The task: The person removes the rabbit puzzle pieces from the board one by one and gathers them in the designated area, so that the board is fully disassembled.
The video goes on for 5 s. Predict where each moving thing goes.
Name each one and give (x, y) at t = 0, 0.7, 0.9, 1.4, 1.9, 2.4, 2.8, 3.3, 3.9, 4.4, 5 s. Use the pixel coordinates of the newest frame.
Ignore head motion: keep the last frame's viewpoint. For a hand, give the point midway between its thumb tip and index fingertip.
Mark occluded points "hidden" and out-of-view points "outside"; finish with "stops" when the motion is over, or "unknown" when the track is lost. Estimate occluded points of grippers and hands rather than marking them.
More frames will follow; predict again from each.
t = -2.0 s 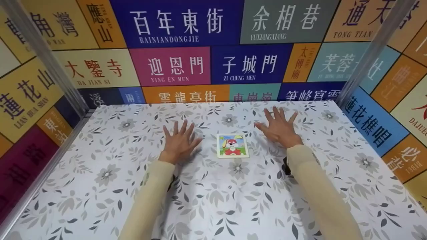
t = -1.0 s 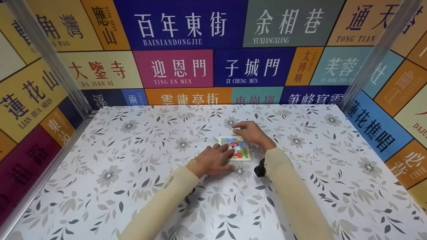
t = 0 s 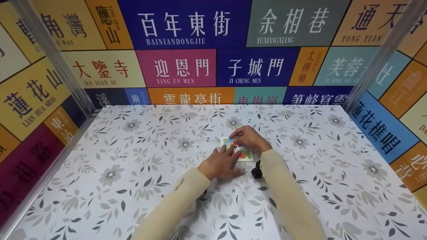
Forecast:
blue and green corner puzzle piece: (227, 141) (228, 142) (228, 142) (228, 142) (228, 141) (228, 141) (235, 136) (254, 136) (261, 140) stops
left hand: (247, 158) (246, 158) (246, 159) (247, 158) (247, 158) (247, 158) (247, 158) (247, 159) (247, 159) (247, 158) (256, 155)
right hand: (236, 137) (235, 135) (235, 136) (235, 135) (238, 135) (234, 134) (241, 130) (261, 128) (266, 134) (266, 135) (255, 127)

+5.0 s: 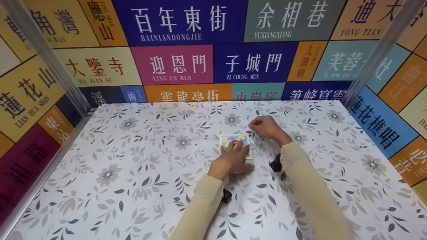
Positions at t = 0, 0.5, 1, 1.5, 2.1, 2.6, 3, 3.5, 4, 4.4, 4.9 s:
blue puzzle piece with red cap: (234, 139) (234, 139) (234, 140) (234, 140) (234, 140) (234, 139) (234, 139) (244, 133) (267, 135) (268, 137) (268, 138)
right hand: (253, 124) (238, 131) (239, 132) (239, 133) (241, 134) (239, 132) (238, 132) (250, 127) (274, 128) stops

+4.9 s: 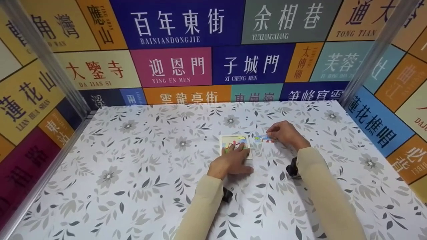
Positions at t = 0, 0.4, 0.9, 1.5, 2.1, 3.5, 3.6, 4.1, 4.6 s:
blue and yellow corner puzzle piece: (242, 139) (242, 139) (242, 141) (243, 141) (243, 141) (275, 133) (278, 135) (280, 138) (280, 138)
right hand: (272, 131) (258, 131) (247, 138) (246, 137) (246, 137) (281, 127) (284, 129) (283, 129) (252, 126)

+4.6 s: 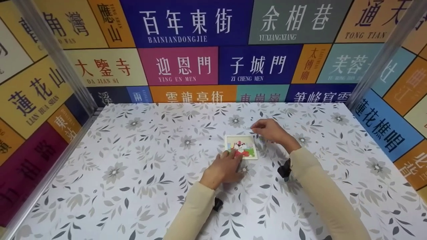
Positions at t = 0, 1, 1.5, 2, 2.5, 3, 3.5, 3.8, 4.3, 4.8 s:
green and blue edge puzzle piece with bat: (231, 146) (232, 145) (232, 144) (245, 139) (262, 145) (263, 146) hidden hidden hidden hidden
right hand: (257, 126) (239, 139) (239, 139) (253, 133) (270, 141) (269, 140) (251, 134) (245, 139) stops

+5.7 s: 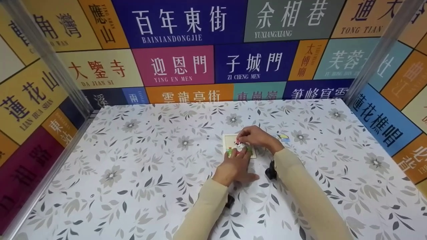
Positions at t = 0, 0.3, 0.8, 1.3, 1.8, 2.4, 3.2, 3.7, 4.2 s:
white rabbit face puzzle piece: (240, 145) (239, 145) (240, 143) (266, 142) (276, 146) (274, 147) hidden hidden hidden
right hand: (243, 136) (242, 136) (243, 134) (269, 132) (281, 137) (278, 139) (255, 136) stops

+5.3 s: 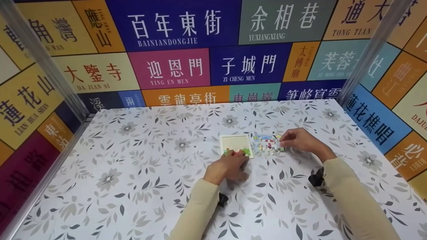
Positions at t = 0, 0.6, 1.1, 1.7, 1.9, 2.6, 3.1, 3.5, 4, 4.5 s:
left hand: (252, 164) (252, 163) (253, 163) (256, 167) (258, 168) (258, 170) stops
right hand: (284, 140) (290, 141) (286, 137) (251, 135) (244, 136) (236, 142) stops

